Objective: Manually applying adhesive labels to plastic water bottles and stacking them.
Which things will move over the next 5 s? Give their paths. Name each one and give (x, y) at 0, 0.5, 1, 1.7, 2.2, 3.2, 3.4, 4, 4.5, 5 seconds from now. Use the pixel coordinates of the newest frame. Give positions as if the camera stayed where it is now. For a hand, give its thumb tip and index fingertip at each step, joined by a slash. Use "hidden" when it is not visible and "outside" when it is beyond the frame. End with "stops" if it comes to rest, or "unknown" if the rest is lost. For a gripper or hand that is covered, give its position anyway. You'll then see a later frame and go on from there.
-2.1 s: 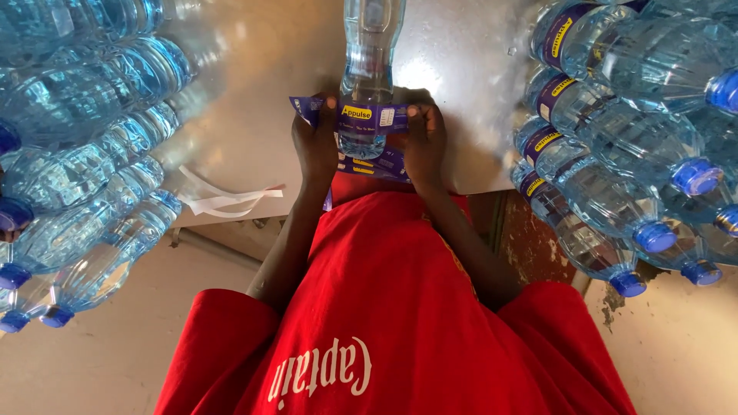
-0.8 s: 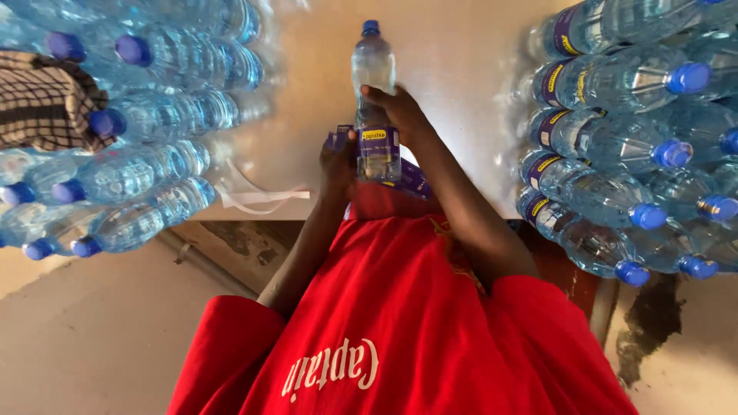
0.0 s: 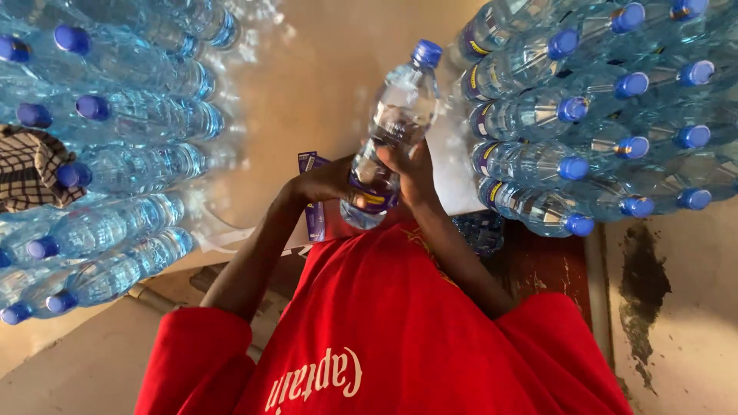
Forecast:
clear water bottle with blue cap: (392, 133) (455, 60) (470, 32) (463, 27) stops
purple adhesive label: (371, 196) hidden hidden (433, 53) stops
purple adhesive label: hidden hidden (357, 192) (346, 195) (315, 239) (211, 235) (241, 262) (282, 223) (524, 44) (411, 72)
left hand: (376, 218)/(392, 157) (451, 90)/(441, 52) (450, 68)/(437, 7) (315, 160)/(325, 143) (313, 215)/(316, 208) (174, 239)/(156, 236) (210, 245)/(215, 231) (193, 232)/(204, 232) (276, 99)/(235, 77) outside
right hand: (367, 151)/(388, 119) (431, 127)/(451, 108) (364, 188)/(365, 171) (359, 210)/(347, 200) (325, 201)/(325, 197) (253, 251)/(247, 226) (233, 245)/(230, 228) (298, 212)/(304, 199) (488, 166)/(497, 138) (442, 127)/(455, 94)

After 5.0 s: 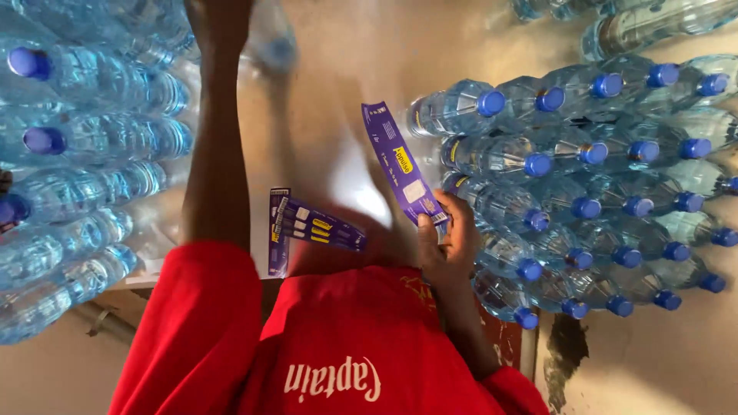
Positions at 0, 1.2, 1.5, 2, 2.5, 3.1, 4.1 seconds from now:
clear water bottle with blue cap: (268, 32) (342, 164) (342, 164) (343, 164) (332, 164) (317, 172) (395, 215)
purple adhesive label: (402, 163) (328, 204) (328, 202) (328, 201) (317, 199) (301, 202) (362, 270)
left hand: outside (319, 202)/(312, 199) (320, 199)/(314, 195) (319, 200)/(313, 194) (310, 191)/(311, 191) (290, 196)/(295, 201) (370, 287)/(389, 242)
right hand: (423, 220)/(440, 193) (369, 200)/(364, 211) (372, 200)/(369, 213) (371, 200)/(368, 210) (351, 191)/(339, 191) (339, 203)/(329, 191) (381, 236)/(384, 202)

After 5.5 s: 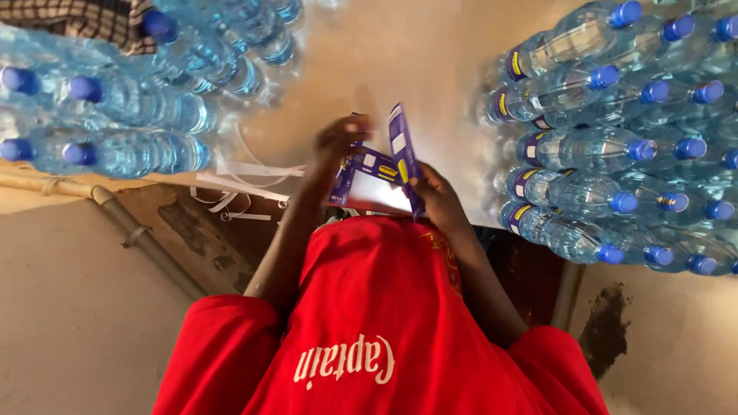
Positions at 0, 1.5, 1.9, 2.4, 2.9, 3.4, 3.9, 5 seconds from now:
clear water bottle with blue cap: hidden hidden hidden hidden outside outside outside (422, 19)
purple adhesive label: (404, 161) (220, 183) (229, 227) (368, 133) (359, 117) (331, 103) (339, 97) (433, 128)
left hand: (353, 129)/(361, 119) (186, 194)/(165, 181) (243, 218)/(232, 202) (164, 203)/(178, 208) (374, 128)/(373, 129) (349, 106)/(347, 110) (356, 92)/(358, 105) (426, 57)/(403, 15)
right hand: (410, 179)/(403, 160) (282, 231)/(281, 197) (242, 215)/(245, 208) (443, 125)/(442, 138) (411, 181)/(398, 165) outside outside (469, 136)/(472, 123)

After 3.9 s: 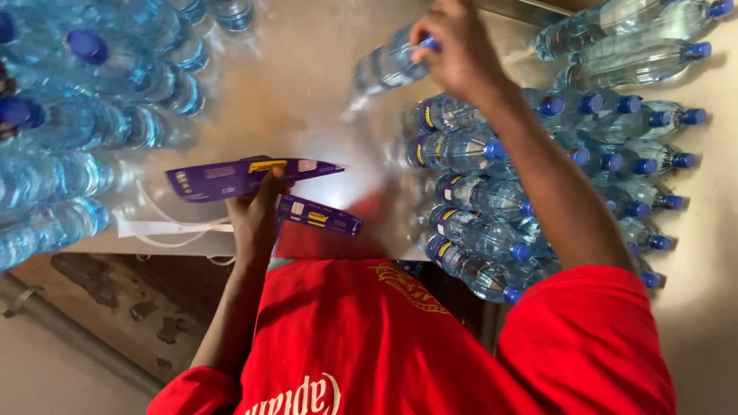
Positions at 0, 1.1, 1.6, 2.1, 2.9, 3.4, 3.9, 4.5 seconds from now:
clear water bottle with blue cap: (394, 62) (343, 82) (348, 119) (349, 119) (346, 120) (321, 125) (332, 124) (360, 114)
purple adhesive label: (261, 173) (357, 205) (333, 147) (334, 162) (328, 158) (305, 163) (314, 160) (323, 181)
left hand: (278, 169)/(282, 178) (350, 116)/(325, 76) (350, 181)/(324, 141) (323, 146)/(320, 152) (318, 144)/(316, 145) (285, 163)/(289, 167) (304, 149)/(300, 156) (342, 197)/(304, 140)
right hand: (416, 55)/(417, 45) (390, 213)/(393, 200) (375, 155)/(377, 153) (370, 170)/(372, 167) (357, 158)/(357, 152) (340, 141)/(328, 148) (324, 111)/(326, 112) (334, 136)/(358, 117)

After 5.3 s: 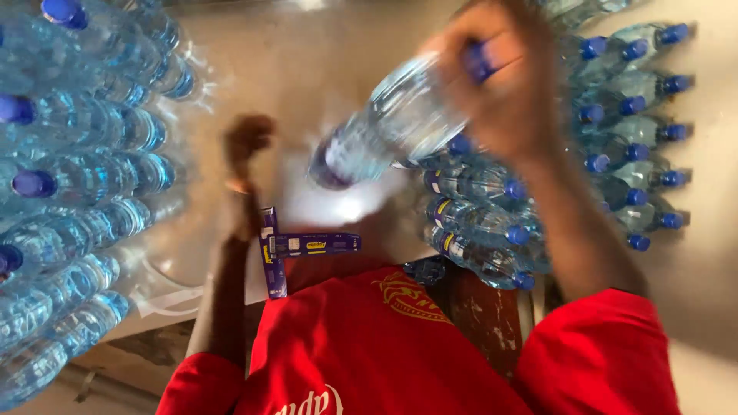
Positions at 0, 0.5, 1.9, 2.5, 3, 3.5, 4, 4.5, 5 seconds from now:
clear water bottle with blue cap: (398, 118) (567, 21) hidden hidden hidden hidden hidden hidden hidden
clear water bottle with blue cap: hidden outside (433, 33) (297, 162) stops
purple adhesive label: (331, 165) (518, 44) hidden hidden hidden hidden hidden hidden hidden
purple adhesive label: hidden hidden hidden (294, 267) (311, 229) (291, 296) (238, 366) (133, 353) (189, 387)
left hand: (235, 190)/(257, 125) (170, 197)/(179, 194) (239, 213)/(235, 204) (214, 300)/(220, 290) (243, 277)/(238, 267) (257, 273)/(265, 264) (248, 328)/(254, 319) outside (170, 378)/(170, 355)
right hand: (432, 40)/(445, 52) outside (579, 110)/(548, 24) (323, 160)/(343, 127) (337, 222)/(340, 218) (321, 284)/(302, 276) (254, 328)/(259, 315) (263, 314)/(261, 301) (196, 355)/(193, 342)

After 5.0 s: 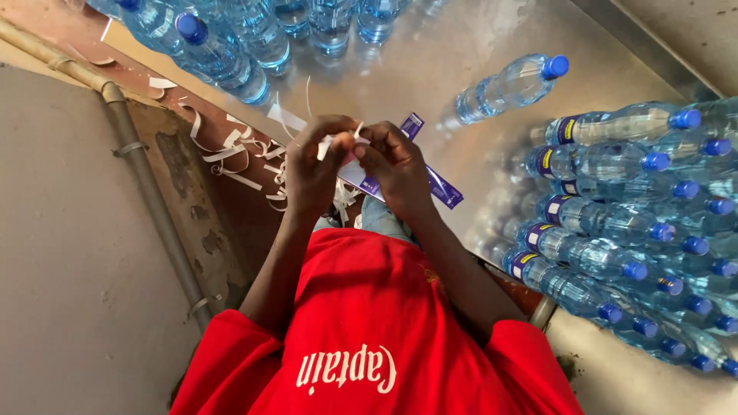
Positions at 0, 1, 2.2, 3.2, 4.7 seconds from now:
clear water bottle with blue cap: (509, 89) (509, 89) (509, 89) (501, 109) (556, 94)
purple adhesive label: (349, 159) (536, 155) (449, 148) (434, 156) (473, 142)
left hand: (351, 137)/(355, 125) (371, 164)/(358, 140) (445, 130)/(440, 130) (431, 138)/(428, 129) (463, 151)/(458, 111)
right hand: (355, 149)/(357, 139) (503, 216)/(513, 203) (481, 171)/(479, 174) (479, 166)/(469, 173) (533, 111)/(513, 99)

